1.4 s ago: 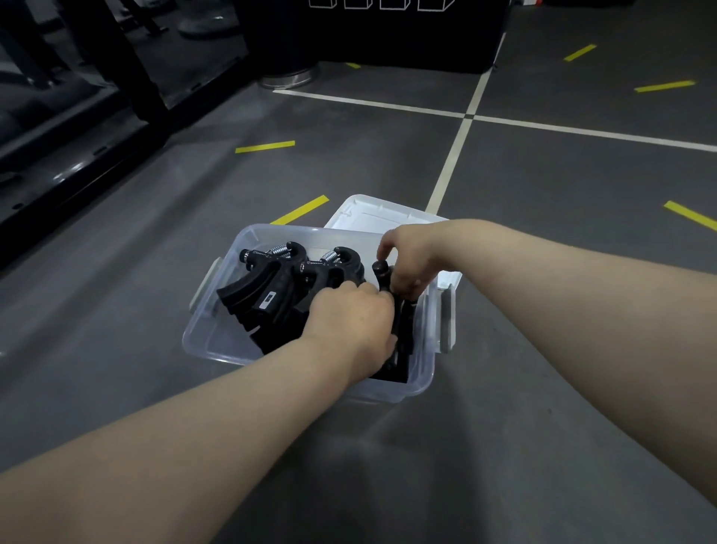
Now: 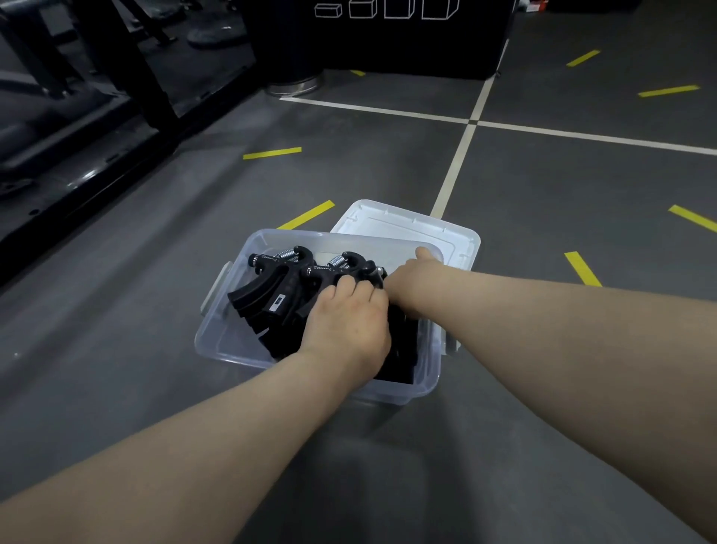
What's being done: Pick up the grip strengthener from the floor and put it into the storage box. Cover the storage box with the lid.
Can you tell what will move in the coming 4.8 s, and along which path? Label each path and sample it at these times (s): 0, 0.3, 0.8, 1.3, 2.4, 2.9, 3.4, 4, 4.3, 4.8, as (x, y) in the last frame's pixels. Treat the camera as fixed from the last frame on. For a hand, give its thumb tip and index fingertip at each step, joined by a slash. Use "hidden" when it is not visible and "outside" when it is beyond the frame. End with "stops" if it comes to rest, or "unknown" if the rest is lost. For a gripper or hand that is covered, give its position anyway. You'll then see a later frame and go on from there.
black grip strengthener: (403, 328) (409, 318) (393, 321) (398, 324) (393, 300) (397, 321) (389, 323) (382, 322) stops
left hand: (385, 318)/(379, 306) (372, 334)/(370, 329) (379, 340)/(380, 302) (398, 346)/(379, 314) (381, 312)/(390, 291) (391, 327)/(385, 323) (366, 310)/(364, 286) (277, 284)/(274, 266) (301, 266)/(292, 248) (325, 266)/(317, 250)
right hand: (404, 306)/(405, 305) (410, 277)/(418, 270) (390, 297)/(389, 279) (392, 300)/(393, 290) (380, 255)/(391, 260) (379, 296)/(383, 284) (394, 282)/(394, 276) (429, 310)/(426, 259) (423, 307)/(416, 259) (410, 271)/(384, 245)

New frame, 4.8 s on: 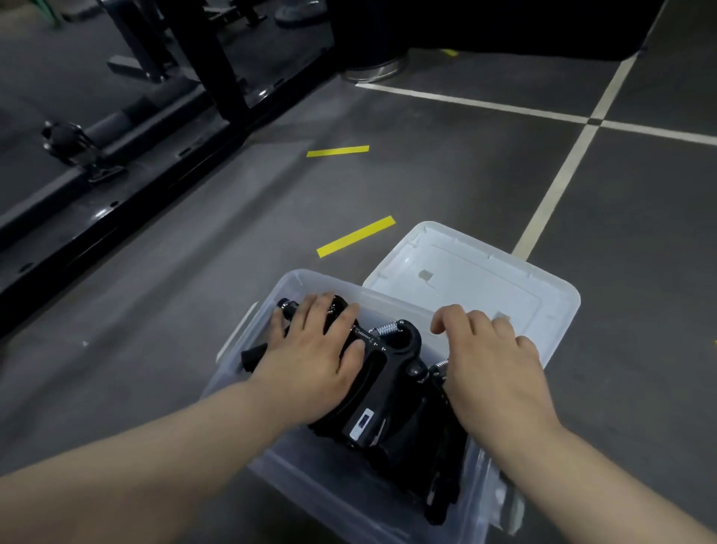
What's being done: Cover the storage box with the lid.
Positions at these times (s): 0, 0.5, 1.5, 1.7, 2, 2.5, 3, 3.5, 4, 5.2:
clear plastic storage box: (361, 417) (350, 400) (282, 527) stops
white box lid with gray handle: (470, 294) (470, 294) (447, 249) (431, 231) (409, 232) (343, 392) (349, 403) (345, 399) (342, 402) (360, 408)
left hand: (357, 341)/(354, 305) (354, 286)/(353, 278) (361, 230)/(368, 239) (331, 208)/(357, 229) (263, 196)/(307, 229) (246, 342)/(276, 297) (245, 326)/(272, 309) (265, 325)/(266, 326) (267, 326)/(255, 297) (264, 327)/(252, 300)
right hand: (469, 364)/(439, 322) (452, 306)/(464, 315) (531, 310)/(540, 301) (525, 286)/(540, 273) (524, 306)/(546, 283) (487, 525)/(480, 456) (479, 459)/(504, 444) (477, 459)/(500, 452) (482, 459)/(504, 445) (489, 454)/(504, 454)

